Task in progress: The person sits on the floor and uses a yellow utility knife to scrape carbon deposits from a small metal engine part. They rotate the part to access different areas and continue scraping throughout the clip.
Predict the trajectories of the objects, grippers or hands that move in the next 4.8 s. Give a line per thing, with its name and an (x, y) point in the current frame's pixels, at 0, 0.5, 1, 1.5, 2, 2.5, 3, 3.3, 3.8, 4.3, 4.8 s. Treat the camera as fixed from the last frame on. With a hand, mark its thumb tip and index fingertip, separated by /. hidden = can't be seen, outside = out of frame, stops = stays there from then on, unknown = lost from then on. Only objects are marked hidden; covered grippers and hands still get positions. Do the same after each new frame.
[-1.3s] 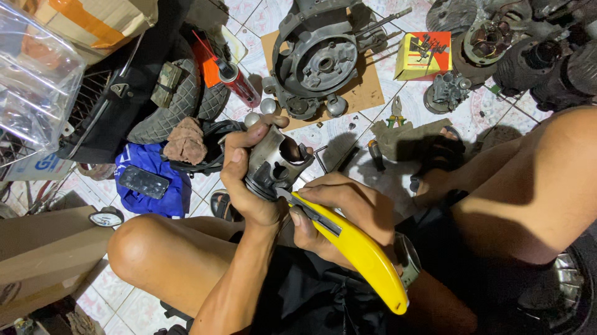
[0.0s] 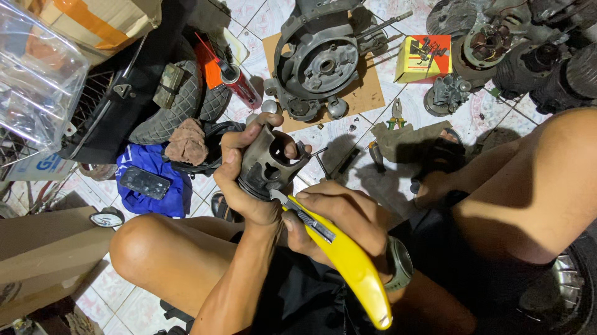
metal engine piston: (271, 165) (278, 160) (281, 150) (266, 150) (269, 151) (268, 151) (267, 150) (269, 151) (270, 149) (314, 162) (309, 164)
yellow utility knife: (345, 253) (356, 234) (370, 207) (345, 227) (352, 219) (355, 218) (357, 212) (355, 218) (352, 216) (495, 188) (425, 203)
left hand: (236, 155)/(259, 136) (240, 152)/(269, 112) (250, 141)/(278, 101) (220, 135)/(262, 122) (224, 132)/(266, 123) (225, 131)/(264, 123) (222, 132)/(262, 122) (223, 132)/(263, 123) (225, 132)/(265, 122) (324, 171)/(315, 142) (289, 150)/(309, 132)
right hand: (287, 222)/(298, 200) (291, 208)/(302, 188) (309, 186)/(322, 171) (291, 202)/(302, 185) (295, 194)/(306, 179) (298, 190)/(305, 178) (299, 190)/(309, 174) (295, 194)/(303, 179) (292, 190)/(300, 174) (432, 146)/(438, 139) (356, 181)/(363, 173)

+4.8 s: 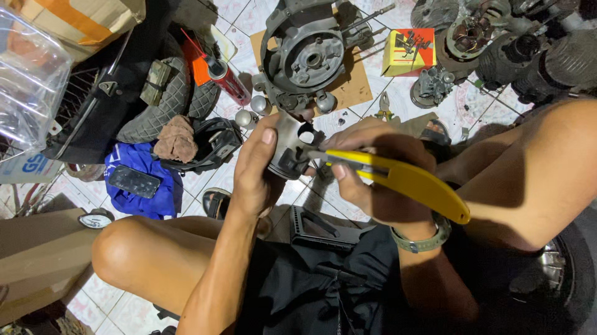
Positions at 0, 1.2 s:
yellow utility knife: (401, 177) (357, 202)
left hand: (272, 134)/(292, 117) (265, 129)/(285, 142)
right hand: (335, 159)/(342, 152) (304, 178)/(311, 159)

